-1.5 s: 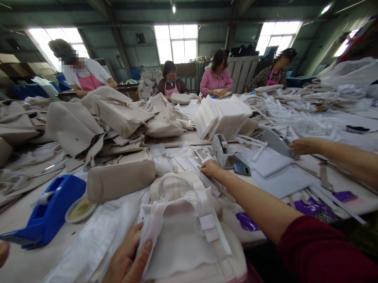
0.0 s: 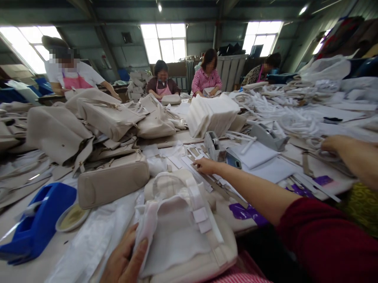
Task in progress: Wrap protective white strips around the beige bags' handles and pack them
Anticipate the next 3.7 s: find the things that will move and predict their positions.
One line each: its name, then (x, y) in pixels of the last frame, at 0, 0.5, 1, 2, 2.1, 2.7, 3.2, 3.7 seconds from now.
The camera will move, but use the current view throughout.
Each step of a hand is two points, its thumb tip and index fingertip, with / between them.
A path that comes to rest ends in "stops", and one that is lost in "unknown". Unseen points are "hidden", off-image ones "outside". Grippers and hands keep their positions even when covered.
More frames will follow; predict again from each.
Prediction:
beige handbag with white-wrapped handles: (180, 230) (183, 231) (181, 232) (181, 240) (180, 245) (160, 255) (158, 255) (153, 251)
flat beige strap: (214, 185) (214, 185) (213, 187) (124, 270) (118, 273) outside outside outside
left hand: (147, 242)/(148, 223) (146, 247)/(149, 228) (146, 246)/(151, 230) (138, 246)/(152, 241) (138, 249)/(151, 243) (143, 266)/(142, 272) (138, 270)/(141, 265) (136, 267)/(143, 251)
right hand: (197, 171)/(194, 167) (202, 176)/(194, 167) (202, 177)/(196, 168) (165, 231)/(162, 240) (159, 235)/(157, 243) (139, 258)/(144, 263) (144, 266)/(147, 270) (128, 275)/(131, 258)

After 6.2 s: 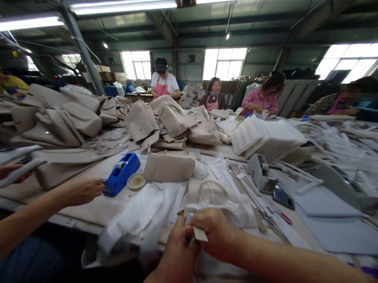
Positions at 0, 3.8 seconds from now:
left hand: (204, 233)/(206, 230) (205, 243)/(206, 229)
right hand: (190, 230)/(196, 238) (199, 241)/(201, 241)

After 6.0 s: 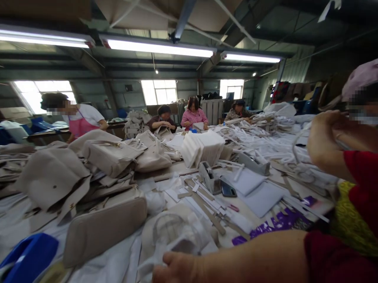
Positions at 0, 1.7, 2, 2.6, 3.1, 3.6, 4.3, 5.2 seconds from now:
beige handbag with white-wrapped handles: hidden hidden hidden (191, 278) outside outside stops

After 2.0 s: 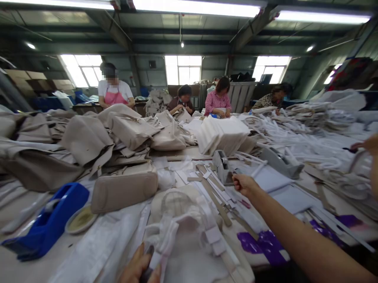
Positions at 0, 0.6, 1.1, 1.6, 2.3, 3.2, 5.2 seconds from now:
beige handbag with white-wrapped handles: hidden (190, 256) (179, 264) (174, 264) (176, 265) (174, 266) (194, 255)
right hand: (232, 173)/(231, 176) (229, 174)/(231, 176) (165, 260)/(172, 268) (162, 266)/(166, 277) (160, 271)/(166, 275) (161, 260)/(169, 264) (227, 208)/(222, 205)

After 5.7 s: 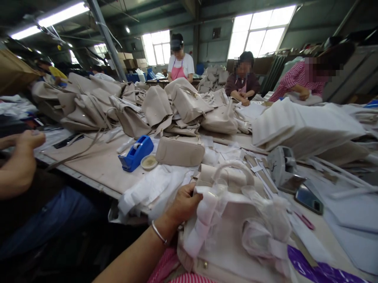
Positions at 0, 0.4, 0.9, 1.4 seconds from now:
beige handbag with white-wrapped handles: (233, 232) (234, 220) (241, 229) (219, 200)
left hand: (205, 195)/(207, 192) (207, 199)/(212, 194) (210, 207)/(224, 203) (194, 176)/(192, 170)

